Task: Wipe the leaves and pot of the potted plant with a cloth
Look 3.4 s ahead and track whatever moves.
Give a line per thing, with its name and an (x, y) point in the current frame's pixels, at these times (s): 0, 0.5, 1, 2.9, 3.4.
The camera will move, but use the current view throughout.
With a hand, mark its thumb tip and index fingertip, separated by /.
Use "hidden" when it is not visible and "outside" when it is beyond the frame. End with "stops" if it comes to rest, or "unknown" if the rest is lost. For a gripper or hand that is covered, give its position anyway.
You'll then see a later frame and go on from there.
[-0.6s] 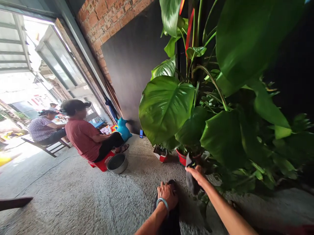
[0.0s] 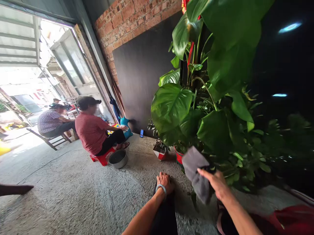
gray and green cloth: (198, 174) (199, 201) (198, 205) (180, 157) (183, 155)
left hand: (173, 181)/(172, 182) (198, 213)/(195, 179) (211, 221)/(200, 183) (177, 160)/(180, 155) (179, 160)/(182, 155)
right hand: (198, 166)/(200, 166) (193, 192)/(196, 183) (190, 190)/(186, 181) unknown

